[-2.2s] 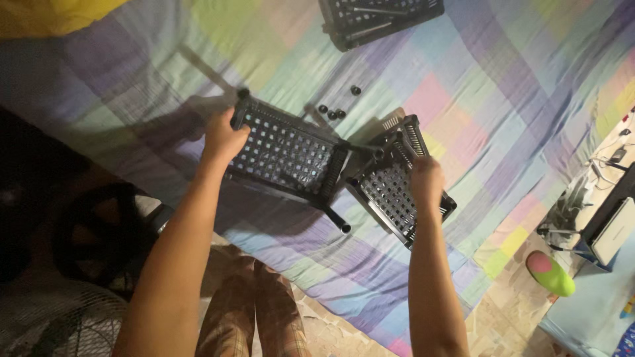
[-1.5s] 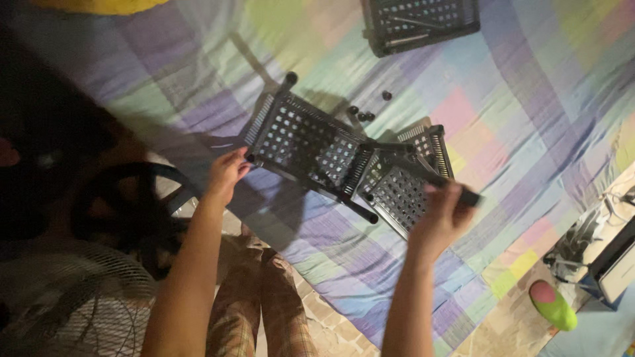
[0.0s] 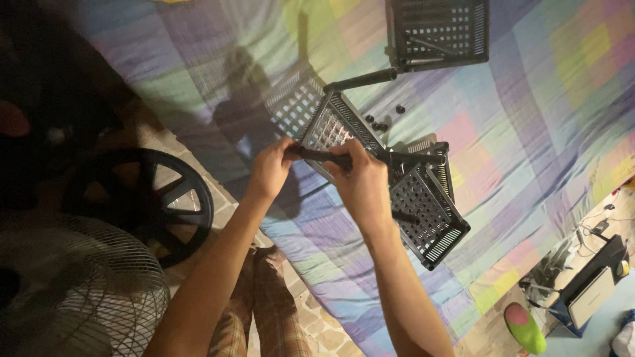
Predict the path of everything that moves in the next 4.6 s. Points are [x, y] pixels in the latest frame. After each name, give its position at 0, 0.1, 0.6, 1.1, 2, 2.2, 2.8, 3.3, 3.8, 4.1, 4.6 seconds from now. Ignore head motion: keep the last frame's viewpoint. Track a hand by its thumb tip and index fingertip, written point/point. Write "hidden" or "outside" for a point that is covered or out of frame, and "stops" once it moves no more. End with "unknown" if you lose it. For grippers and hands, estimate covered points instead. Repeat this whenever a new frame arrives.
black perforated plastic basket: [337, 139] [338, 136] [350, 141] [349, 138] [335, 140] [326, 130] [329, 139] [337, 151] stops
black perforated plastic basket: [422, 213] [422, 213] [422, 213] [422, 213] [422, 213] [422, 213] [429, 199] [502, 210] [366, 147] [362, 147] [358, 150]
black plastic tube: [322, 156] [323, 155] [328, 172] [336, 167] [307, 160] [297, 149] [267, 141] [288, 148] [286, 155] [287, 150] [284, 156]
left hand: [291, 155]/[292, 145] [296, 156]/[295, 145] [301, 159]/[303, 148] [296, 159]/[301, 150] [284, 158]/[285, 154] [282, 152]/[284, 143] [271, 156]/[263, 140] [279, 158]/[279, 145] [290, 159]/[289, 141] [291, 157]/[285, 142] [289, 159]/[287, 147]
right hand: [328, 164]/[340, 151] [333, 163]/[343, 151] [334, 190]/[346, 186] [344, 174]/[349, 162] [303, 166]/[318, 169] [331, 149]/[350, 131] [391, 202]/[398, 193] [447, 208]/[447, 187] [334, 178]/[311, 160] [333, 174]/[311, 156] [327, 172]/[306, 156]

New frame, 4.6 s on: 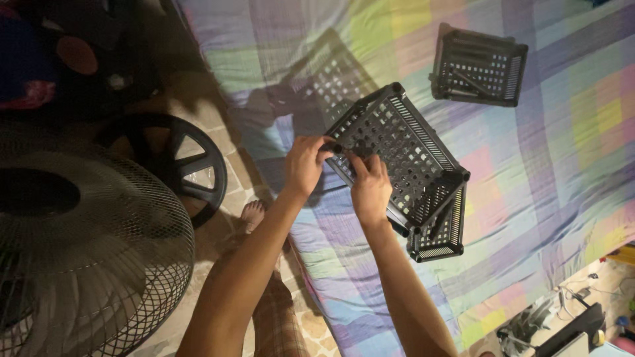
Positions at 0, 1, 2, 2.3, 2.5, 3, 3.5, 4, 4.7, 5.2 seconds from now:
black perforated plastic basket: [399, 157] [396, 160] [395, 181] [390, 181] [396, 188] [380, 174] [389, 167] [383, 163] [382, 156] [383, 152]
left hand: [331, 152]/[332, 141] [325, 158]/[329, 150] [378, 117]/[391, 114] [367, 124]/[385, 113] [371, 121]/[389, 111] [454, 207]/[458, 188] [448, 193]/[456, 177] [440, 180]/[444, 177] [435, 181]/[439, 170] [378, 232]/[397, 222]
right hand: [363, 172]/[349, 153] [343, 153]/[357, 153] [401, 117]/[402, 125] [396, 116]/[399, 122] [444, 149]/[442, 145] [429, 210]/[433, 197] [431, 189]/[439, 178] [420, 187]/[427, 179] [419, 188]/[432, 179] [359, 229]/[375, 214]

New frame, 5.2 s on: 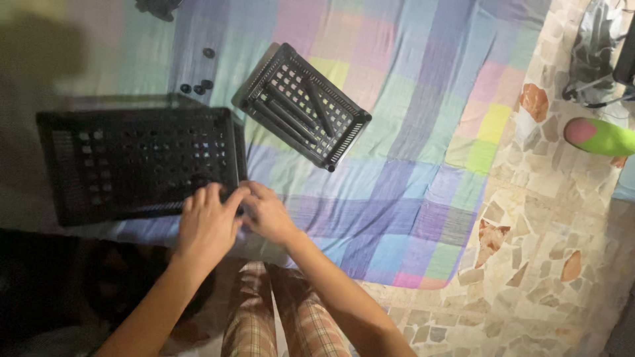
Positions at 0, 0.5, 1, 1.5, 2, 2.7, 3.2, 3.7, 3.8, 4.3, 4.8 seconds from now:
black perforated plastic basket: [139, 164] [140, 163] [130, 161] [128, 150] [142, 135] [165, 138] [168, 140] [170, 144] [170, 144] [153, 134] [182, 130]
black plastic tube: [317, 107] [317, 107] [317, 107] [317, 107] [321, 84] [159, 57] [158, 58] [212, 74] [210, 61] stops
black plastic tube: [292, 107] [292, 107] [292, 107] [292, 107] [292, 107] [292, 107] [292, 107] [292, 107] [292, 107] [300, 94] [285, 135]
left hand: [236, 219]/[243, 192] [230, 190]/[227, 164] [213, 177]/[195, 140] [209, 168]/[190, 144] [201, 161]/[202, 145] [222, 88]/[224, 81] [224, 89]/[227, 83] [234, 96]/[228, 80] [232, 96]/[227, 78] [215, 121]/[210, 101] [245, 174]/[251, 173]
right hand: [241, 218]/[237, 194] [243, 200]/[239, 185] [238, 198]/[237, 190] [302, 126]/[293, 115] [333, 90]/[337, 78] [243, 76]/[246, 45] [238, 81]/[233, 58] [271, 89]/[267, 63] [303, 90]/[301, 72] [310, 105]/[314, 94] [282, 151]/[291, 128]

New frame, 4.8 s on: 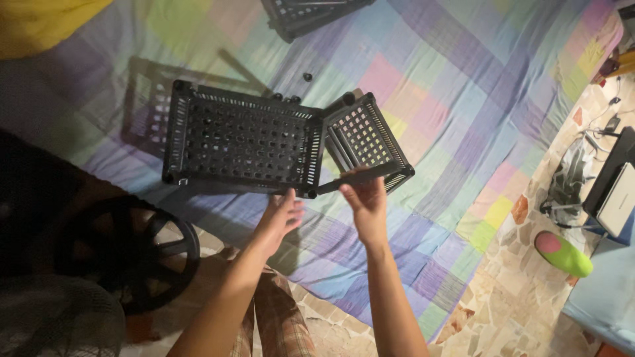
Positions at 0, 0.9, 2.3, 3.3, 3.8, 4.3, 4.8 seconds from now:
black plastic tube: [359, 178] [319, 223] [322, 206] [309, 215] stops
black plastic tube: [347, 147] [347, 147] [347, 147] [433, 160] [176, 179] [169, 183] [164, 216]
left hand: [290, 194]/[291, 194] [291, 181]/[304, 189] [297, 181]/[302, 186] [218, 200]/[179, 194] [202, 187]/[169, 173] [203, 185]/[175, 175] [196, 195]/[180, 184]
right hand: [343, 187]/[356, 170] [325, 220]/[315, 204] [345, 193]/[327, 208] [415, 168]/[502, 176] [177, 187]/[198, 154] [168, 186]/[173, 156] [161, 227]/[143, 220]

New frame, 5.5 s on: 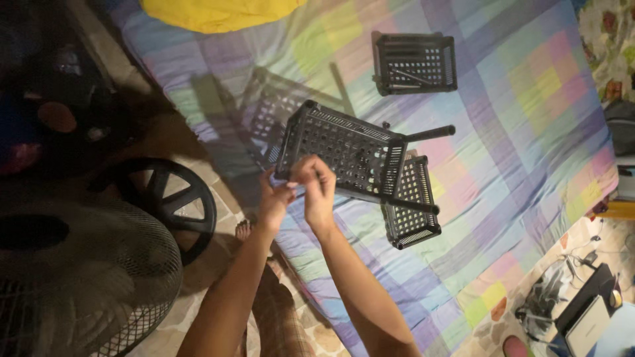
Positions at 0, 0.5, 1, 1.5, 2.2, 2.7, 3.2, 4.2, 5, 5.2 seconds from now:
black perforated plastic basket: [344, 152] [351, 152] [347, 152] [377, 143] [357, 148] [332, 149] [322, 141] [338, 171] [347, 175] [347, 177]
black plastic tube: [430, 134] [430, 134] [430, 134] [449, 127] [443, 123] [431, 131] [433, 147] stops
black plastic tube: [412, 205] [412, 205] [412, 205] [446, 194] [431, 195] [407, 201] [410, 210] stops
black plastic tube: [298, 178] [297, 181] [288, 190] [362, 177] [354, 174] [294, 165] [311, 159] stops
black plastic tube: hidden hidden hidden hidden hidden hidden [381, 186] [466, 210] [350, 110] [350, 108]
left hand: [291, 185]/[276, 167] [283, 169]/[289, 170] [290, 180]/[293, 177] [331, 177]/[318, 168] [297, 175]/[302, 174] [266, 174]/[271, 174] [259, 158]/[261, 160] [302, 138]/[295, 129] [318, 140]/[313, 112] [317, 142]/[315, 111]
right hand: [301, 166]/[298, 175] [308, 170]/[311, 185] [298, 178]/[291, 188] [403, 158]/[379, 178] [343, 184]/[334, 167] [391, 219]/[395, 215] [372, 195]/[386, 192] [478, 213]/[478, 214] [374, 99]/[368, 118] [374, 94]/[368, 112]

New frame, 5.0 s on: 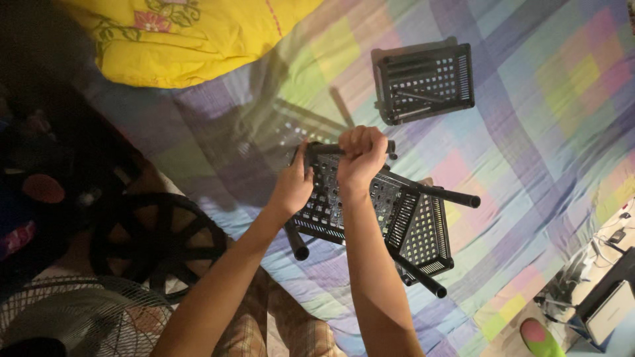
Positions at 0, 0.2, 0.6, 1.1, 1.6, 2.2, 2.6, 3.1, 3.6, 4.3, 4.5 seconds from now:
black perforated plastic basket: [349, 201] [349, 206] [349, 201] [352, 197] [347, 200] [347, 184] [350, 170] [373, 197] [354, 240] stops
black perforated plastic basket: [421, 236] [421, 236] [421, 236] [421, 236] [421, 236] [421, 236] [417, 217] [563, 247] [400, 225] [396, 238] [404, 275]
black plastic tube: [296, 241] [296, 241] [296, 241] [296, 241] [296, 241] [296, 241] [315, 213] [332, 240] hidden hidden hidden
black plastic tube: [345, 149] [345, 143] [330, 148] [334, 144] [331, 151] [371, 142] [371, 142] [371, 142] hidden hidden hidden
left hand: [312, 169]/[303, 137] [310, 172]/[304, 138] [308, 167]/[302, 135] [309, 167]/[302, 132] [311, 165]/[306, 133] [243, 189]/[247, 175] [287, 202]/[284, 182] [298, 208]/[295, 191] [292, 213]/[279, 202] [292, 217]/[287, 201] [269, 201]/[276, 180]
right hand: [374, 130]/[369, 152] [373, 120]/[368, 143] [325, 135]/[321, 151] [327, 130]/[332, 131] [342, 118]/[331, 140] [417, 236]/[416, 224] [387, 217]/[391, 210] [492, 248]/[498, 243] [385, 264]/[367, 253] [365, 272]/[357, 252] [376, 227]/[380, 212]

